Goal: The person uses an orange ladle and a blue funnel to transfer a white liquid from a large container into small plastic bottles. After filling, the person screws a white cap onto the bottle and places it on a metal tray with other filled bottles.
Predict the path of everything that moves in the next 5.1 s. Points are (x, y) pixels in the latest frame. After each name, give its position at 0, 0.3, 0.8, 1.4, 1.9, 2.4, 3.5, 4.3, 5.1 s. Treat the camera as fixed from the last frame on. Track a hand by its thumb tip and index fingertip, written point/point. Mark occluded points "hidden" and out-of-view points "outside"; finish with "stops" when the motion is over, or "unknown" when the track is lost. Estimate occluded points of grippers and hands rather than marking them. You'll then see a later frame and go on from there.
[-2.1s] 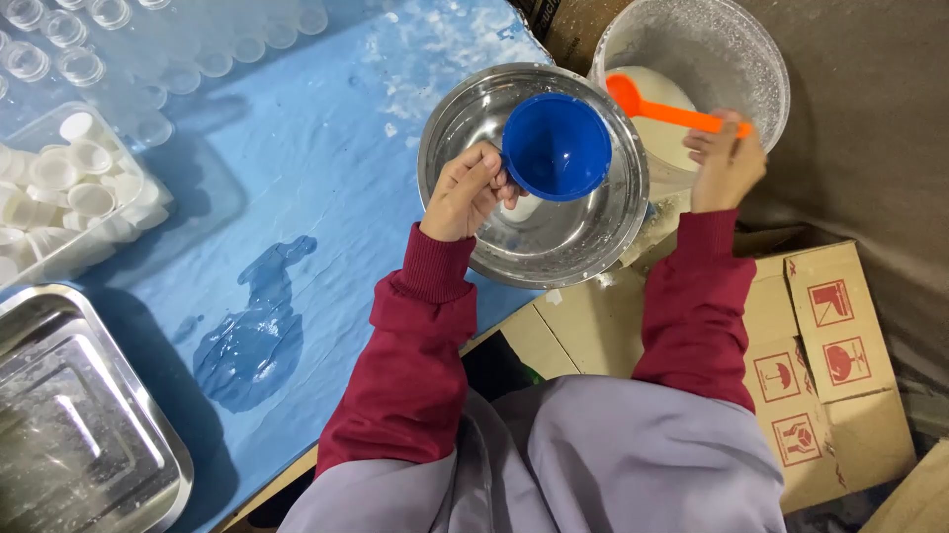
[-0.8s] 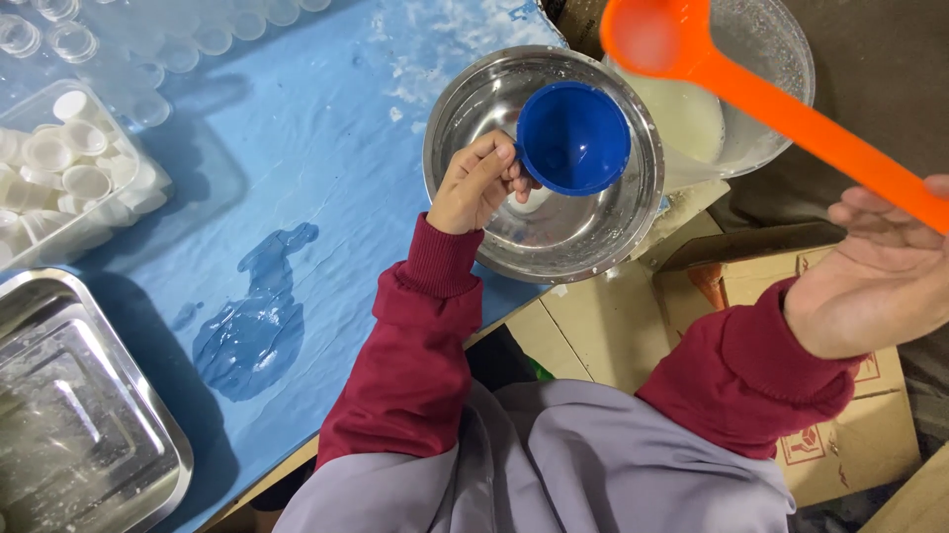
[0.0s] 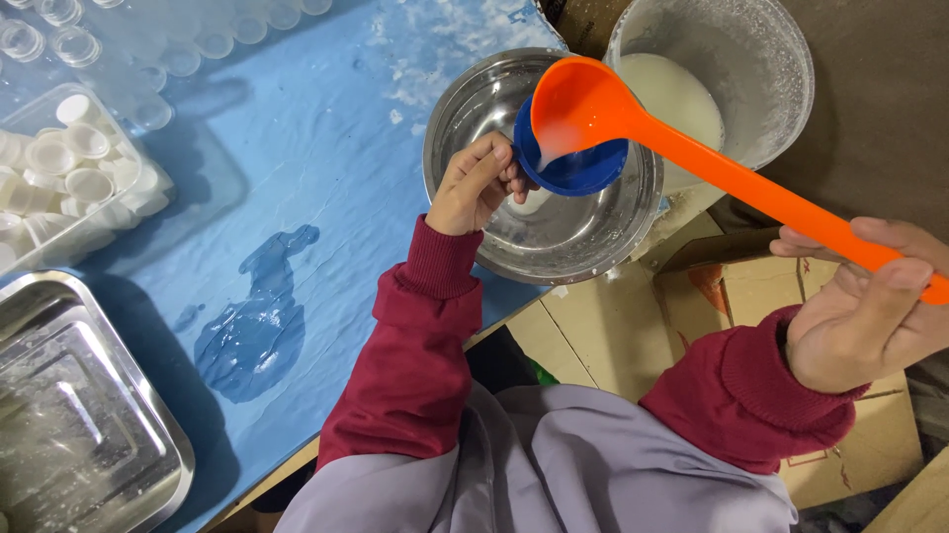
orange ladle: (719, 172) (720, 168) (697, 189) (819, 84) (677, 122) (685, 113) (712, 118) (732, 139) (702, 176)
right hand: (917, 263)/(874, 228) (917, 297)/(882, 256) (870, 281)/(826, 252) outside/(919, 197) (711, 123)/(699, 121) (751, 113)/(729, 113) (810, 164)/(778, 153) (917, 225)/(864, 205) (881, 290)/(844, 253)

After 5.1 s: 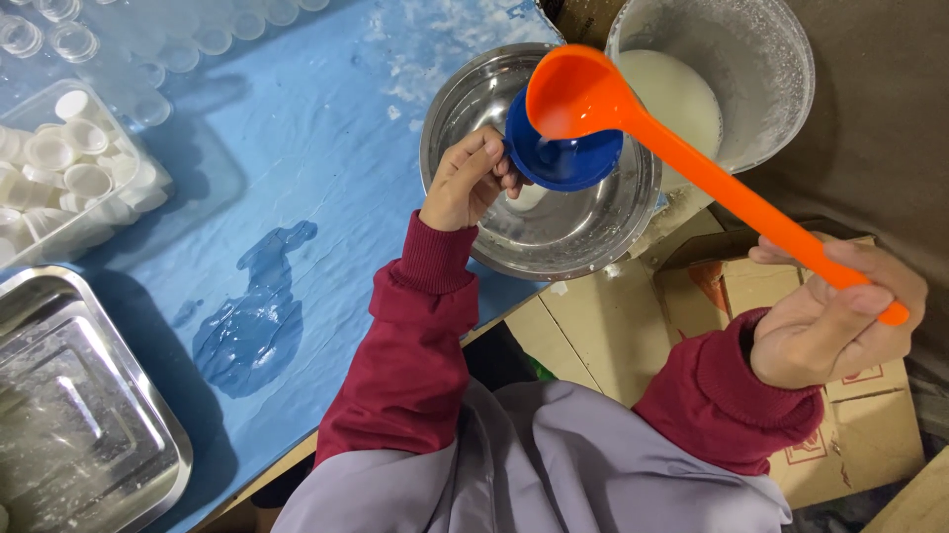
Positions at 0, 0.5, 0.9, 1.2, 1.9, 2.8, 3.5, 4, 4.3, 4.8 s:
orange ladle: (700, 172) (685, 194) (691, 199) (791, 98) (665, 128) (733, 92) (725, 152) (715, 176) (713, 184) (698, 197)
right hand: (879, 287)/(842, 250) (852, 315)/(824, 286) (866, 303)/(830, 275) (936, 244)/(905, 190) (690, 121)/(679, 123) (838, 145)/(808, 133) (932, 230)/(895, 215) (921, 276)/(896, 258) (904, 300)/(875, 272) (881, 304)/(847, 276)

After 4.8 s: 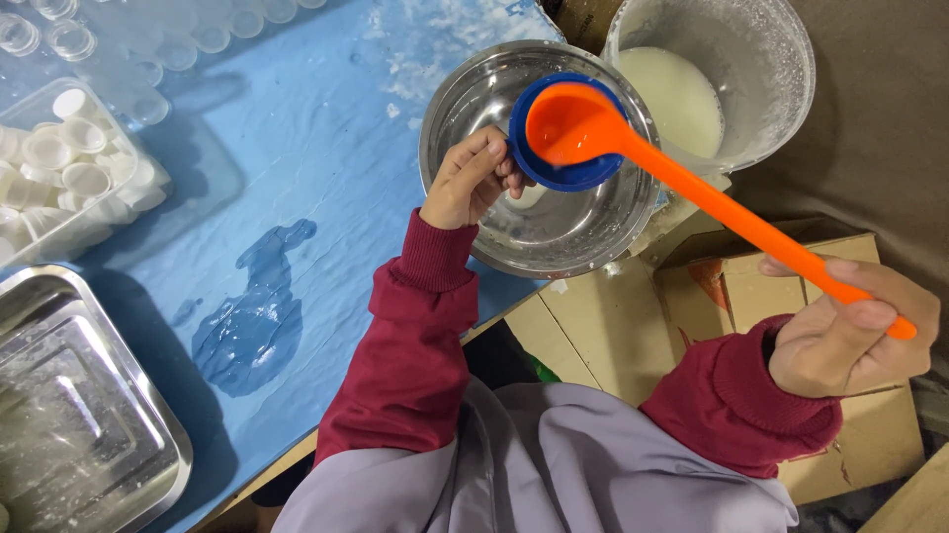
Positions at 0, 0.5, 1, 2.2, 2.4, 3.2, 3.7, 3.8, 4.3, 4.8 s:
orange ladle: (701, 194) (707, 179) (704, 91) (717, 102) (737, 95) (726, 178) (710, 205) (721, 193) (698, 198) (781, 69)
right hand: (887, 300)/(852, 272) (894, 297)/(843, 275) (756, 123)/(739, 111) (813, 143)/(784, 130) (845, 151)/(814, 133) (932, 265)/(889, 248) (899, 316)/(864, 285) (907, 316)/(870, 289) (872, 309)/(839, 277) (878, 152)/(861, 121)

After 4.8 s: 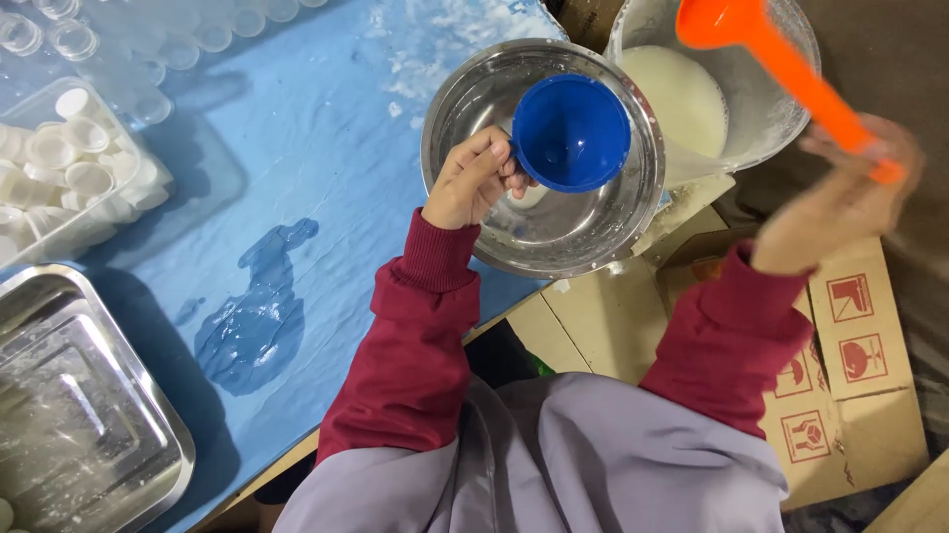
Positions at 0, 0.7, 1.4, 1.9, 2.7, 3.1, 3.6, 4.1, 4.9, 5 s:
orange ladle: (786, 67) (692, 99) (734, 102) (773, 97) (700, 189) (688, 204) (752, 85) (674, 132) (704, 106) (704, 106)
right hand: (884, 150)/(867, 119) (763, 109)/(745, 103) (842, 150)/(808, 136) outside/(923, 173) (871, 311)/(843, 278) (850, 306)/(824, 280) (838, 160)/(818, 138) (691, 122)/(678, 126) (793, 139)/(767, 130) (794, 141)/(768, 131)

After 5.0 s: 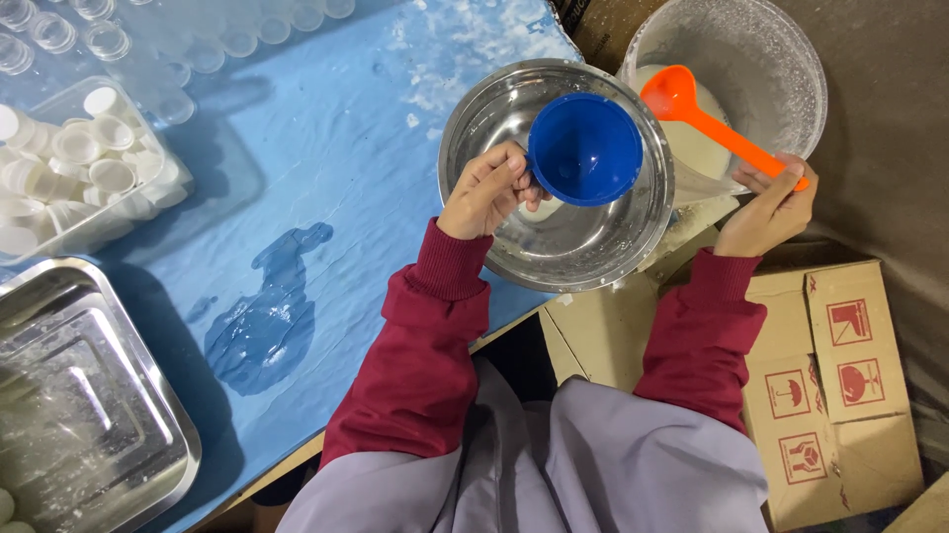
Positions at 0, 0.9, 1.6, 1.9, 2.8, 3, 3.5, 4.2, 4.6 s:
orange ladle: (715, 129) (736, 178) (707, 219) (699, 223) (707, 123) (678, 148) (714, 123) (715, 130) (711, 139)
right hand: (802, 167)/(776, 156) (941, 267)/(898, 249) (874, 335)/(843, 307) (860, 335)/(834, 309) (752, 152)/(742, 143) (690, 142)/(690, 142) (799, 153)/(774, 142) (798, 172)/(774, 161) (796, 175)/(771, 165)

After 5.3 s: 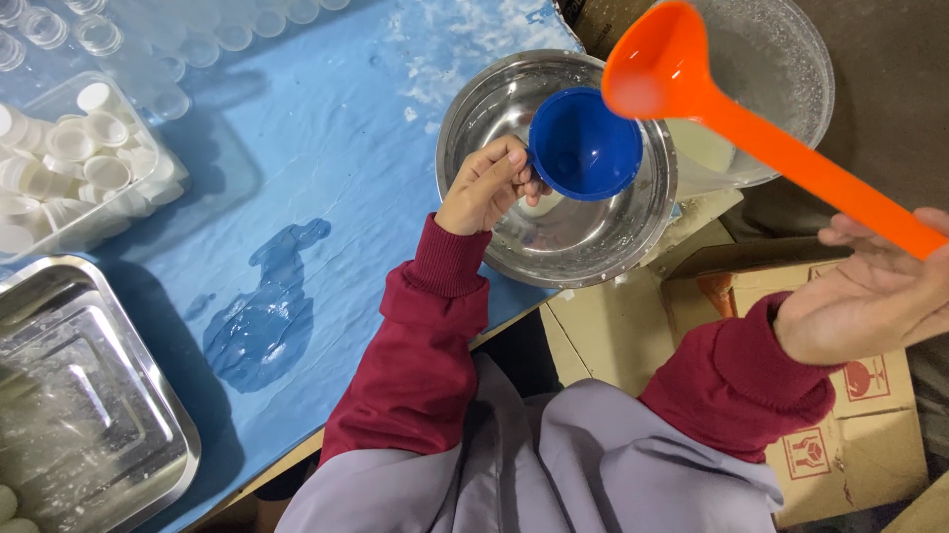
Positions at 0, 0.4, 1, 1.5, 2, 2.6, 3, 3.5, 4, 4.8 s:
orange ladle: (771, 145) (731, 188) (707, 214) (706, 211) (747, 90) (697, 126) (723, 123) (772, 104) (747, 170) (697, 212)
right hand: outside/(930, 226) (925, 295)/(884, 265) (872, 336)/(844, 306) (877, 340)/(850, 306) (798, 151)/(799, 127) (760, 133)/(738, 127) (821, 164)/(788, 153) (903, 185)/(868, 162) (943, 271)/(902, 237) (854, 327)/(834, 299)

